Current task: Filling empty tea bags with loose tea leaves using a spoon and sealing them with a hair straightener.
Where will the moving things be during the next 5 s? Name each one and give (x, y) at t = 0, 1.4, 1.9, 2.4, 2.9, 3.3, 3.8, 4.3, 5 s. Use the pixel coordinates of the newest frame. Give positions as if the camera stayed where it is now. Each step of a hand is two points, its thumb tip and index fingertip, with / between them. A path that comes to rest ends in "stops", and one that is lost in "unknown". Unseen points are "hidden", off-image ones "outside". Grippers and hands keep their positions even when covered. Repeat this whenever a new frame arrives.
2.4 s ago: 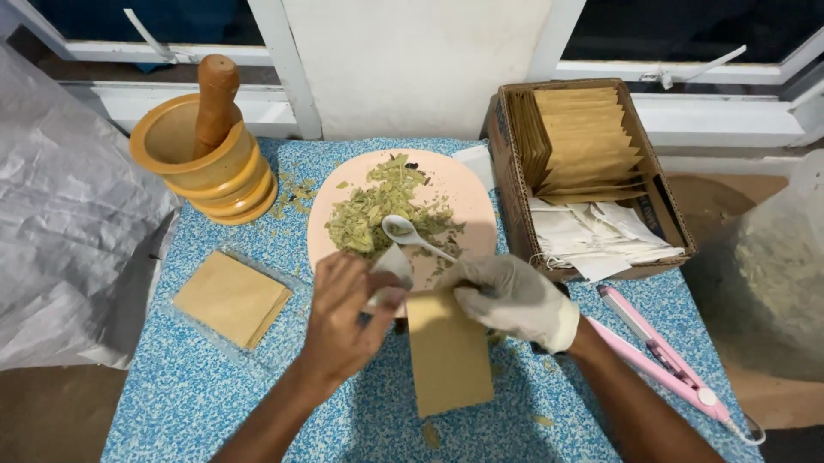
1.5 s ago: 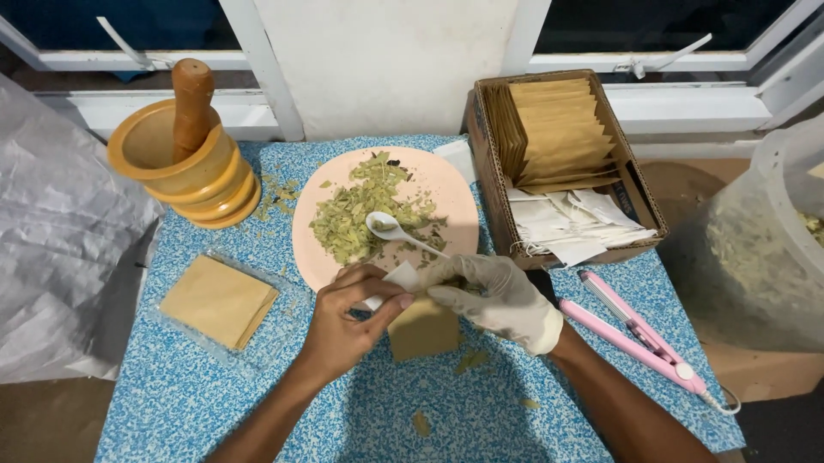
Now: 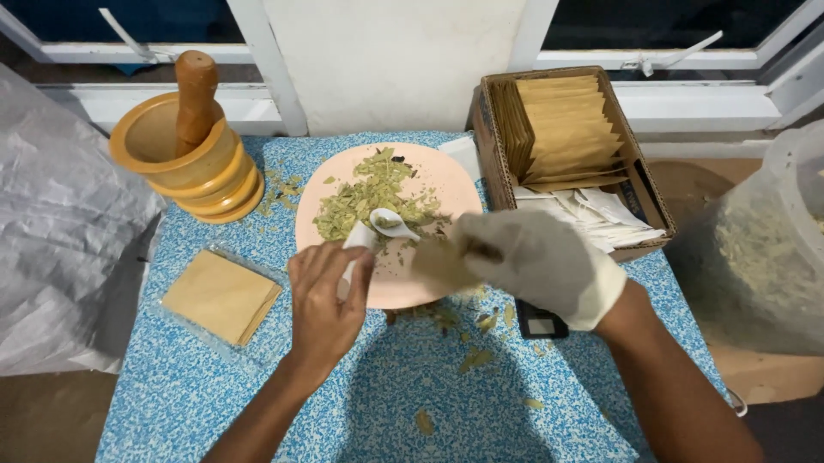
brown paper pouch: (440, 264) (384, 236) (418, 230) (407, 251) (413, 246) (410, 255) (409, 252) (415, 252) (413, 260)
white filled tea bag: (358, 246) (366, 287) (349, 248) (348, 243) (347, 252) stops
left hand: (370, 262)/(373, 260) (392, 275)/(386, 282) (374, 259)/(361, 258) (355, 254)/(359, 255) (359, 254)/(363, 257) stops
right hand: (466, 266)/(451, 244) (408, 277)/(425, 273) (462, 245)/(462, 247) (460, 259)/(461, 247) (467, 252)/(467, 236) (454, 265)/(453, 256) (453, 260)/(458, 256) (456, 266)/(455, 251) (445, 269)/(444, 254)

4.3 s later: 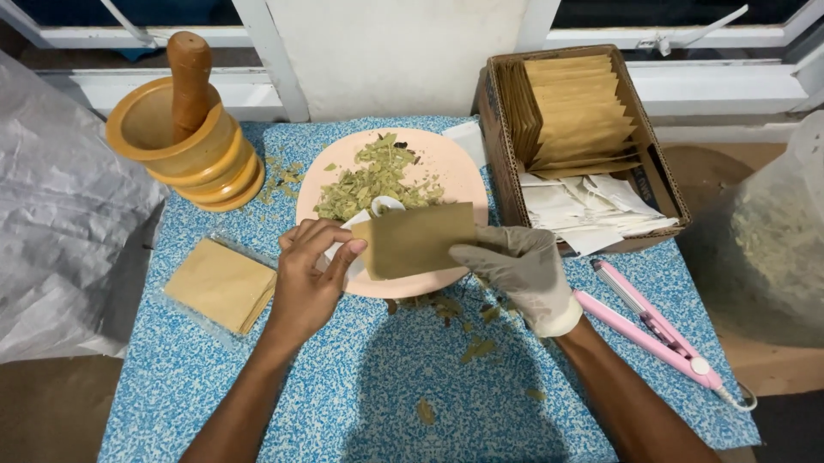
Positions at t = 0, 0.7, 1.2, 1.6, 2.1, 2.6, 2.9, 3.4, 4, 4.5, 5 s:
brown paper pouch: (417, 240) (415, 248) (419, 244) (422, 240) (423, 245) (421, 255) (417, 259) (401, 295) (376, 299) (368, 293) (353, 277)
white filled tea bag: (350, 238) (353, 239) (354, 239) (356, 242) (356, 243) (353, 231) (351, 229) (397, 231) (427, 252) (425, 257) (457, 225)
left hand: (360, 244)/(361, 249) (361, 244)/(365, 249) (363, 247)/(365, 247) (368, 248)/(368, 249) (370, 250)/(368, 252) (358, 243)/(365, 242) (355, 239)/(363, 238) (406, 289)/(391, 239) (450, 337)/(434, 249) (442, 331)/(429, 257) (428, 297)/(388, 240)
right hand: (460, 255)/(458, 240) (448, 258)/(447, 242) (445, 247)/(437, 232) (449, 246)/(440, 224) (458, 253)/(444, 250) (493, 259)/(473, 269) (488, 246)/(444, 257) (426, 276)/(389, 293) (425, 295)/(401, 291) (432, 270)/(430, 232) (467, 242)/(472, 228)

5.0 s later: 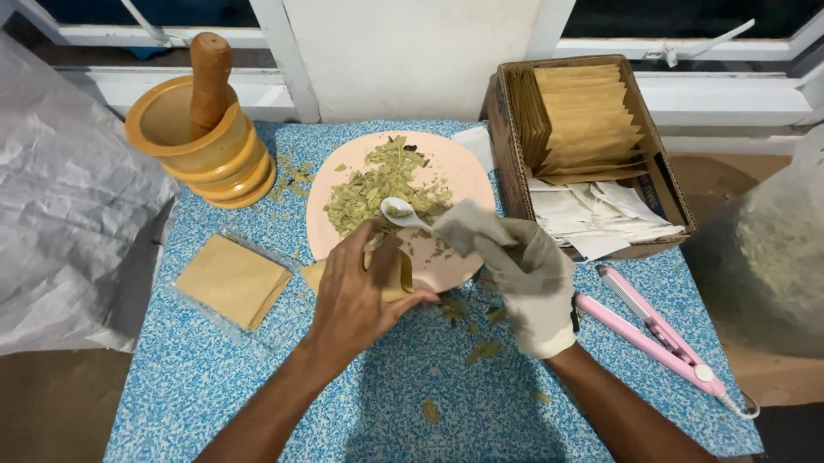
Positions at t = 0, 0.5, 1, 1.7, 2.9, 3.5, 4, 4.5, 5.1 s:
brown paper pouch: (362, 277) (363, 284) (361, 283) (369, 282) (393, 300) (395, 306) (400, 312) (401, 302) (397, 303)
white filled tea bag: (466, 228) (450, 257) (439, 267) (437, 268) hidden hidden hidden hidden hidden
left hand: (436, 298)/(398, 241) (437, 290)/(389, 241) (429, 293)/(390, 243) (442, 304)/(412, 241) (455, 364)/(436, 265) (451, 372)/(440, 288) (447, 372)/(446, 288) (443, 362)/(441, 259) (450, 364)/(437, 257)
right hand: (476, 244)/(481, 231) (459, 280)/(443, 243) (425, 287)/(442, 262) (435, 280)/(446, 258) (446, 309)/(433, 305) (426, 309)/(407, 288) (418, 316)/(396, 274) (471, 298)/(429, 286) (440, 298)/(430, 296)

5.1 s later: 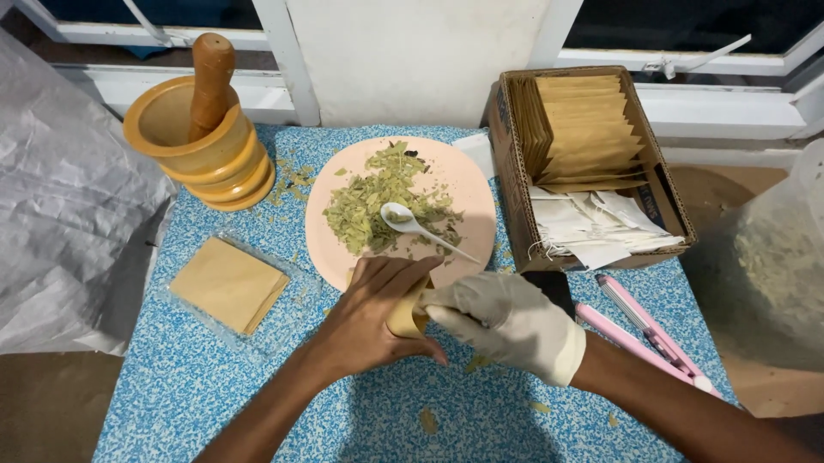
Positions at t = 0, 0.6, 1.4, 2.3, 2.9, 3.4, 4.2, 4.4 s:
brown paper pouch: (397, 309) (401, 313) (375, 284) (413, 311) (401, 304) (390, 307) (395, 300) (396, 303)
pink hair straightener: (649, 341) (649, 341) (649, 341) (649, 341) (649, 341) (649, 341) (643, 347) (627, 351)
left hand: (449, 371)/(437, 262) (445, 379)/(448, 273) (434, 313)/(402, 240) (398, 265)/(399, 278) (392, 266)/(390, 281) (391, 265)/(389, 282) (389, 260)/(386, 281) (389, 267)/(399, 273)
right hand: (440, 304)/(430, 302) (445, 337)/(441, 338) (382, 317)/(388, 282) (431, 276)/(432, 268) (430, 266)/(431, 272) (454, 303)/(447, 308) (622, 371)/(629, 326) (611, 369)/(598, 324)

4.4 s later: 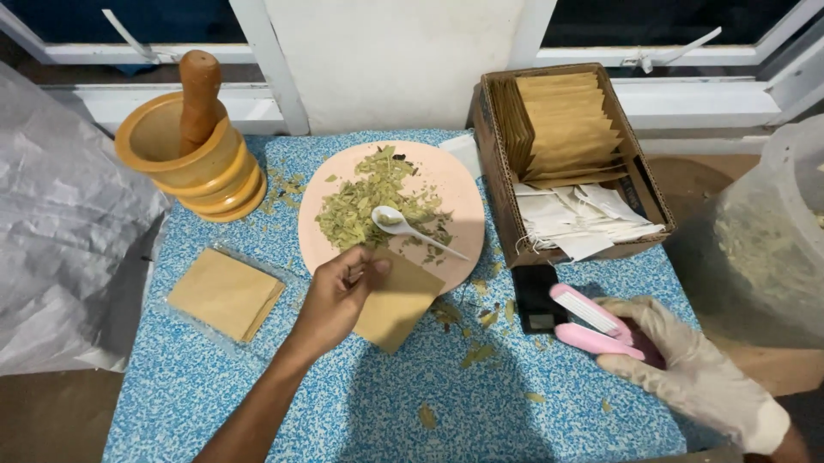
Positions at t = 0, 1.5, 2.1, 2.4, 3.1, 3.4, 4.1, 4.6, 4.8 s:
brown paper pouch: (391, 301) (408, 299) (408, 297) (407, 298) (410, 297) (413, 296) (421, 290) stops
pink hair straightener: (610, 332) (439, 266) (439, 264) (438, 265) (442, 265) (444, 265) (455, 260) stops
right hand: (603, 354)/(589, 312) (441, 288)/(448, 263) (436, 283)/(442, 258) (436, 280)/(441, 253) (429, 281)/(430, 260) (432, 280)/(435, 257) (442, 277)/(449, 260) stops

